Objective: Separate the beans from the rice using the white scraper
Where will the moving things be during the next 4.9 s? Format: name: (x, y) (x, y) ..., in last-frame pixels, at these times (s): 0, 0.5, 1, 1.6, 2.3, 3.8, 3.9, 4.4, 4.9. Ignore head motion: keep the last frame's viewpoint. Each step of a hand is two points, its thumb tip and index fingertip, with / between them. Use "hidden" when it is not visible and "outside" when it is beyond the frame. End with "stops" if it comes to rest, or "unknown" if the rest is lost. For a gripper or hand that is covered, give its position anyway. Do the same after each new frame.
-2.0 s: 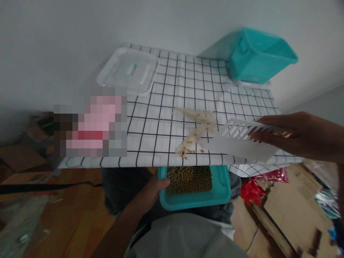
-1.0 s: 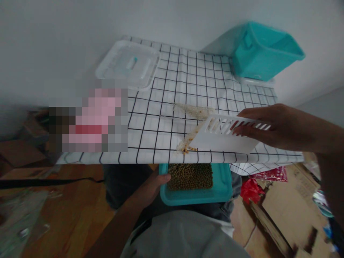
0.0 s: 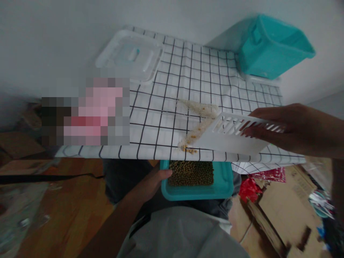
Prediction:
white slotted scraper: (238, 133) (241, 144) (233, 138) (233, 136) (230, 139) (227, 136) (227, 138) (227, 139) (232, 133)
right hand: (252, 137)/(248, 130) (252, 145)/(245, 140) (246, 139)/(245, 137) (246, 139)/(244, 135) (243, 142)/(241, 137) (240, 139)/(243, 136) (240, 142)/(238, 137) (239, 144)/(236, 138) (243, 136)/(242, 132)

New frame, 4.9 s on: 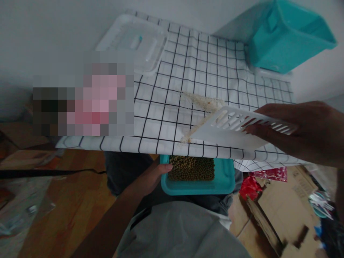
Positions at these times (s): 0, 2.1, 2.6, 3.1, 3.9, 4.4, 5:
white slotted scraper: (240, 129) (239, 137) (238, 136) (240, 146) (212, 115) (235, 87) (228, 101)
pile of loose rice and beans: (203, 113) (206, 116) (205, 115) (206, 116) (183, 98) (199, 112) (194, 113)
right hand: (253, 133)/(252, 128) (254, 143)/(250, 134) (252, 139)/(249, 131) (250, 151)/(243, 142) (227, 109)/(222, 109) (251, 79)/(248, 83) (242, 94)/(239, 97)

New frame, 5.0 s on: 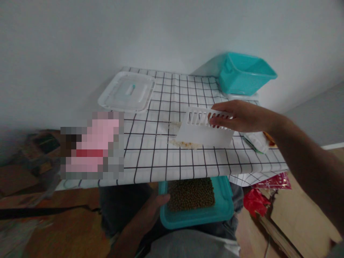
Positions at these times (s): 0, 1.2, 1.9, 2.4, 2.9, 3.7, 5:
white slotted scraper: (206, 128) (205, 140) (209, 149) (214, 112) (218, 118) (215, 129) (215, 138)
teal container of beans: (196, 201) (195, 200) (197, 200) (198, 198) (199, 197) (201, 196) hidden
pile of loose rice and beans: (182, 140) (176, 137) (179, 135) (188, 134) (188, 134) (182, 137) (182, 137)
left hand: (170, 193)/(176, 179) (170, 192)/(177, 178) (173, 192)/(180, 179) (171, 187)/(176, 175) (174, 186)/(181, 176) (177, 186)/(184, 177) unknown
right hand: (214, 123)/(214, 123) (213, 137)/(214, 136) (221, 148)/(218, 145) (218, 104)/(219, 106) (225, 111)/(222, 115) (225, 126)/(222, 125) (224, 137)/(222, 134)

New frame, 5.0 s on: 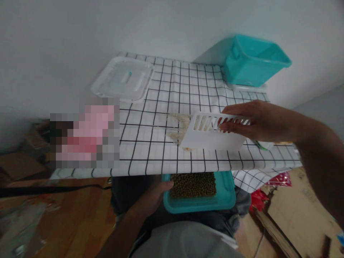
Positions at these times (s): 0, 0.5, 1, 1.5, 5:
white slotted scraper: (215, 132) (215, 136) (215, 142) (250, 125) (217, 40)
teal container of beans: hidden (199, 191) (199, 190) (196, 198) (269, 94)
teal container of rice: (255, 62) (255, 62) (255, 62) (255, 62) (188, 49)
pile of loose rice and beans: (180, 129) (190, 133) stops
right hand: (226, 130)/(224, 127) (226, 135)/(225, 132) (226, 143)/(225, 140) (273, 126)/(267, 122) (232, 20)/(222, 29)

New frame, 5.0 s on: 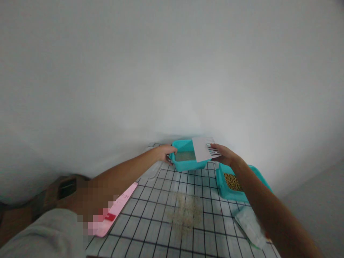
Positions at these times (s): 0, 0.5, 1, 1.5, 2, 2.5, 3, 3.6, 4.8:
white slotted scraper: (204, 149) (208, 146) (215, 140) (175, 182) (181, 209) (188, 206) (179, 219) (174, 218) outside
teal container of rice: (188, 155) (187, 159) (178, 187) outside outside outside outside outside outside
pile of loose rice and beans: (185, 211) (185, 211) (185, 211) (185, 211) (185, 211) (185, 211) (184, 226) (176, 221) (170, 237)
left hand: (179, 154)/(179, 149) (178, 151)/(177, 153) (154, 185)/(163, 177) outside outside outside outside outside outside

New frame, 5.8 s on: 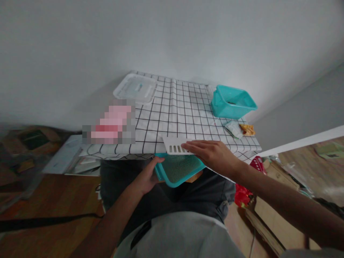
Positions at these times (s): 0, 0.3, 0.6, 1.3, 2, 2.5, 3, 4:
white slotted scraper: (178, 146) (177, 152) (168, 128) (175, 154) (179, 166) (188, 167) (253, 149) (240, 67)
teal container of rice: (180, 169) (176, 171) (182, 168) (168, 176) (161, 177) (169, 180) (199, 176) (188, 109)
left hand: (165, 159)/(169, 156) (165, 158)/(169, 156) (163, 159)/(168, 156) (157, 160)/(162, 159) (155, 164)/(162, 161) (160, 169)/(166, 166) (163, 168)/(170, 166) (149, 60)/(152, 65)
right hand: (197, 154)/(183, 146) (194, 164)/(182, 151) (184, 133)/(173, 127) (193, 165)/(180, 152) (199, 168)/(184, 162) (207, 175)/(193, 164) (270, 137)/(257, 139) (252, 65)/(244, 70)

